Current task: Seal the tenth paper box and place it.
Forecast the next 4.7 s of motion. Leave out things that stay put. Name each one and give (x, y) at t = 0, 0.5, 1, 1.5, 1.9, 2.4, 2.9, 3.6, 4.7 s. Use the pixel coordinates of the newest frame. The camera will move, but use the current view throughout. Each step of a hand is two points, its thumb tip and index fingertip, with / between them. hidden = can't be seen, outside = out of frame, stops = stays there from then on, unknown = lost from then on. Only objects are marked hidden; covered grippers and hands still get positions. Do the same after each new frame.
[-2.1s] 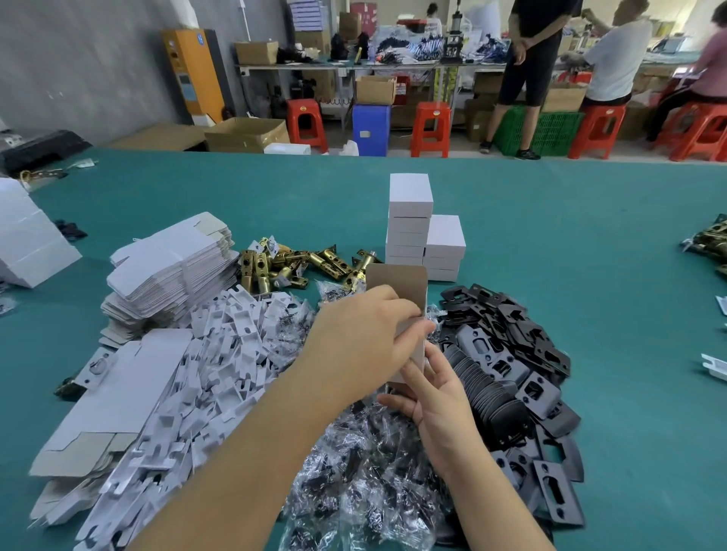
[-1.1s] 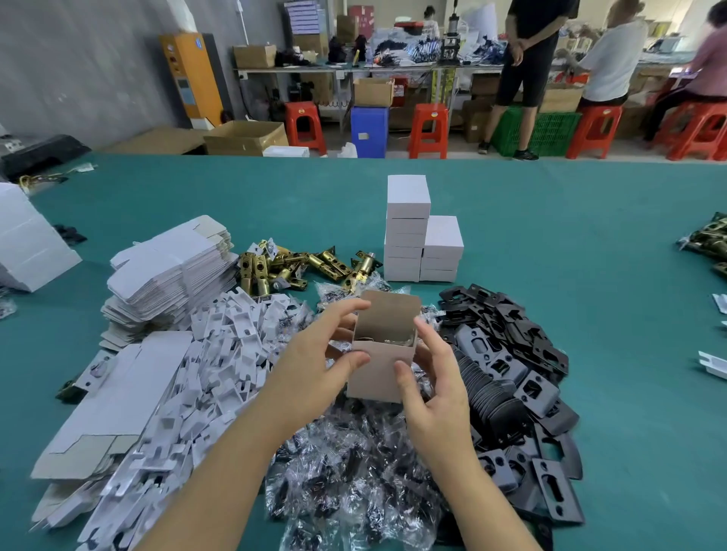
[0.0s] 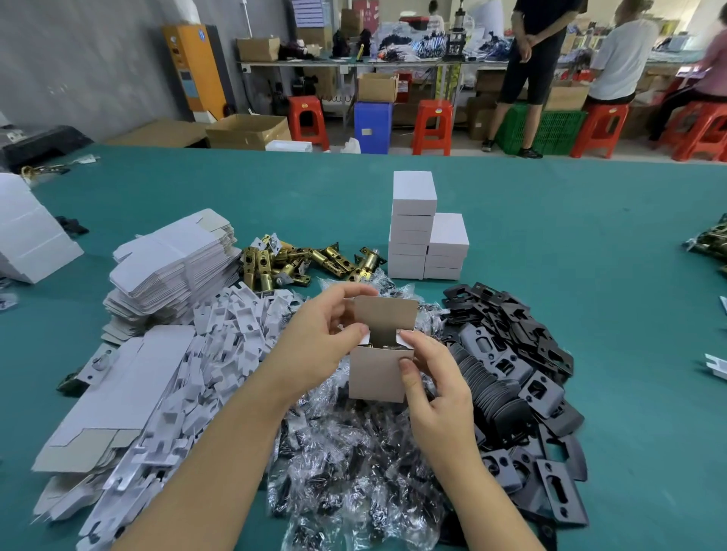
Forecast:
left hand: (363, 328)/(377, 295) (359, 328)/(386, 317) (382, 344)/(387, 345) (381, 356)/(394, 320) (375, 354)/(392, 322) (373, 357)/(393, 322) (371, 350)/(390, 324) (379, 341)/(395, 318) (377, 342)/(401, 324)
right hand: (406, 359)/(401, 330) (406, 360)/(405, 326) (409, 362)/(410, 330) (413, 357)/(412, 334) (406, 358)/(412, 332) (391, 368)/(409, 330) (402, 364)/(407, 326) stops

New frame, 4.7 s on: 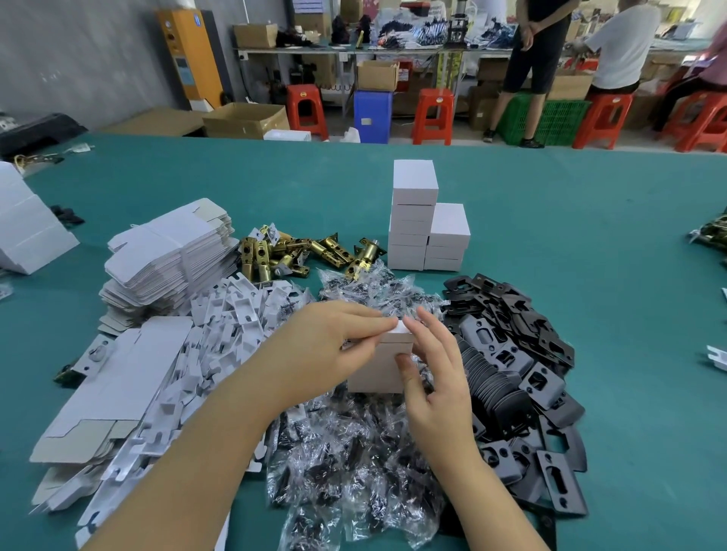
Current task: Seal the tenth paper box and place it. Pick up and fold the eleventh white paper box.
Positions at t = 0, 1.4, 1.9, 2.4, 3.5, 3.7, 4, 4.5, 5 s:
small white paper box: (382, 361) (380, 357) (386, 342) (428, 303) (453, 210) stops
left hand: (377, 333)/(401, 315) (362, 348)/(382, 314) (371, 359)/(377, 328) (354, 336)/(382, 270) (367, 327)/(372, 301) (367, 326)/(372, 302) (369, 326)/(374, 304) (371, 326)/(375, 305) (372, 315)/(378, 306)
right hand: (404, 357)/(405, 318) (397, 360)/(412, 313) (429, 341)/(413, 318) (436, 312)/(441, 282) (469, 206)/(461, 212) (473, 208)/(469, 214) (472, 212)/(465, 219) (403, 298)/(397, 283) (376, 359)/(382, 333)

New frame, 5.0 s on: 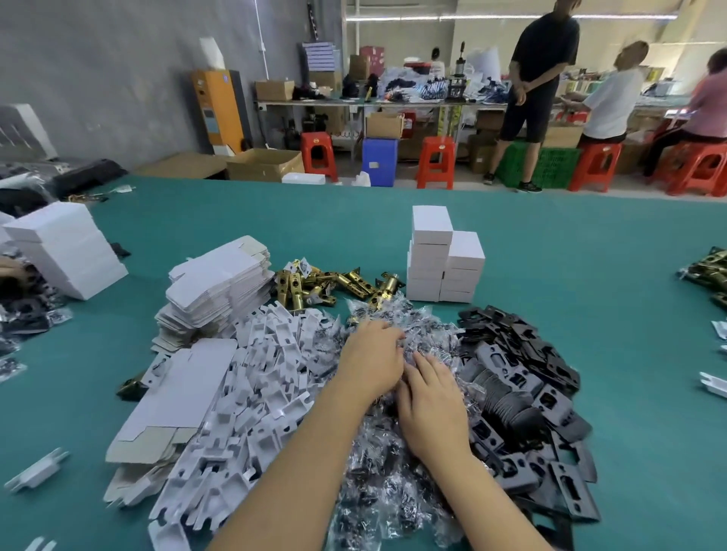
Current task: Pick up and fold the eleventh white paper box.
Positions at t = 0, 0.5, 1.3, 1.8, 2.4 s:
small white paper box: (177, 395) (177, 395) (177, 395) (146, 391) (153, 390)
left hand: (398, 338)/(402, 332) (249, 344)/(264, 336) (211, 360)/(211, 350) (226, 356)/(213, 356) (227, 317)/(241, 309)

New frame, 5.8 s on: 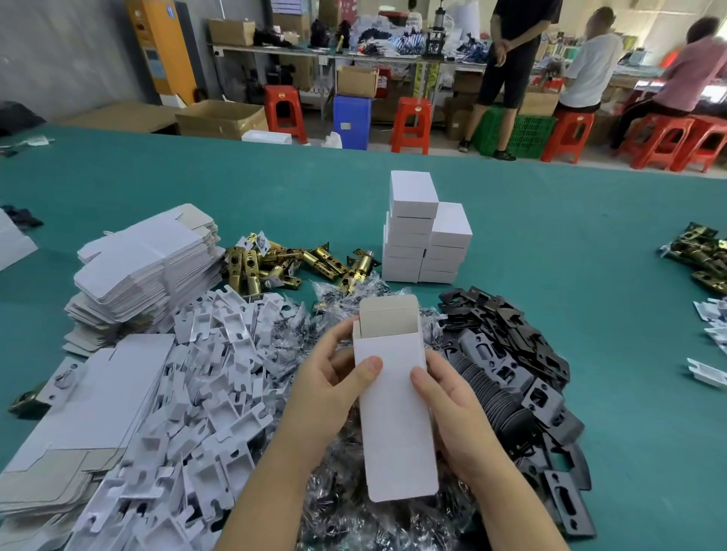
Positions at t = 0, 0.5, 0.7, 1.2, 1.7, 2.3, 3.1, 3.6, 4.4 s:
small white paper box: (395, 403) (388, 414) (385, 414) (377, 420) (381, 430) (386, 434) (399, 446) (384, 442) (383, 453)
left hand: (379, 362)/(364, 322) (381, 362)/(357, 314) (368, 355)/(361, 328) (360, 354)/(362, 355) (362, 356)/(362, 363) (367, 352)/(369, 356) (381, 373)/(387, 367) (367, 357)/(371, 361) (364, 379)/(365, 375)
right hand: (407, 364)/(398, 345) (408, 375)/(406, 340) (406, 378)/(402, 343) (396, 384)/(394, 352) (405, 377)/(400, 359) (408, 372)/(403, 361) (399, 378)/(400, 360) (380, 404)/(381, 353) (367, 419)/(366, 361)

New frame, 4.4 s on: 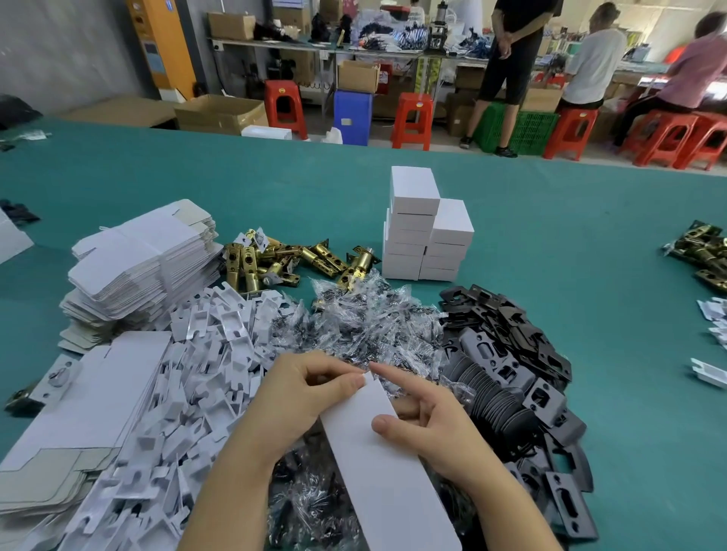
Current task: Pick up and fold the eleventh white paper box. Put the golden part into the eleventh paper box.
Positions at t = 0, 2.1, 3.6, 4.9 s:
small white paper box: (382, 454) (387, 320) (407, 358) (406, 361)
left hand: (363, 378)/(364, 374) (393, 368)/(386, 340) (318, 261)/(325, 243) (296, 229)/(306, 220)
right hand: (365, 419)/(365, 360) (421, 353)/(409, 331) (409, 362)/(405, 347) (409, 367)/(404, 351)

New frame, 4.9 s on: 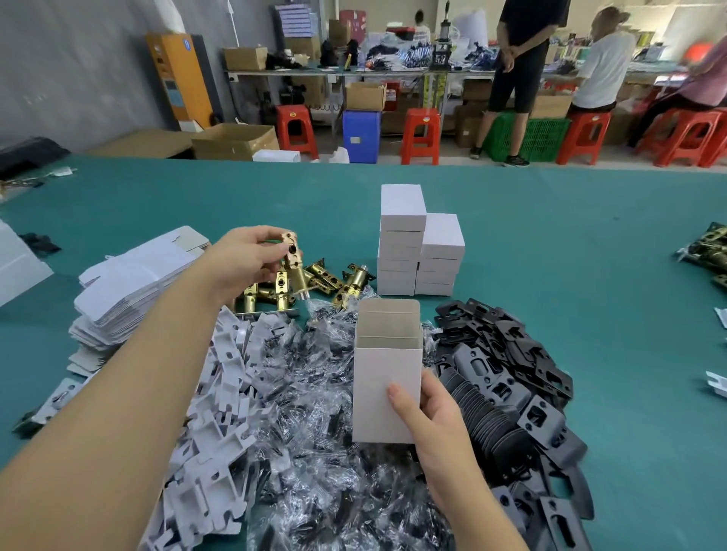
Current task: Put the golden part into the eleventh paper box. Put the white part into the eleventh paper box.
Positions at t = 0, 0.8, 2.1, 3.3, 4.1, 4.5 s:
small white paper box: (386, 381) (380, 387) (365, 387) (373, 386) (377, 384) (379, 386)
golden metal door latch: (294, 266) (377, 281) hidden hidden hidden hidden
white plastic bracket: hidden hidden hidden (317, 328) (361, 329) hidden
left hand: (284, 251)/(295, 242) (356, 251)/(367, 246) (236, 326)/(242, 313) (314, 307)/(316, 318) (347, 315)/(363, 320) (368, 327)/(386, 329)
right hand: (387, 387)/(387, 370) (382, 387)/(374, 363) (358, 411)/(375, 379) (372, 402)/(378, 378) stops

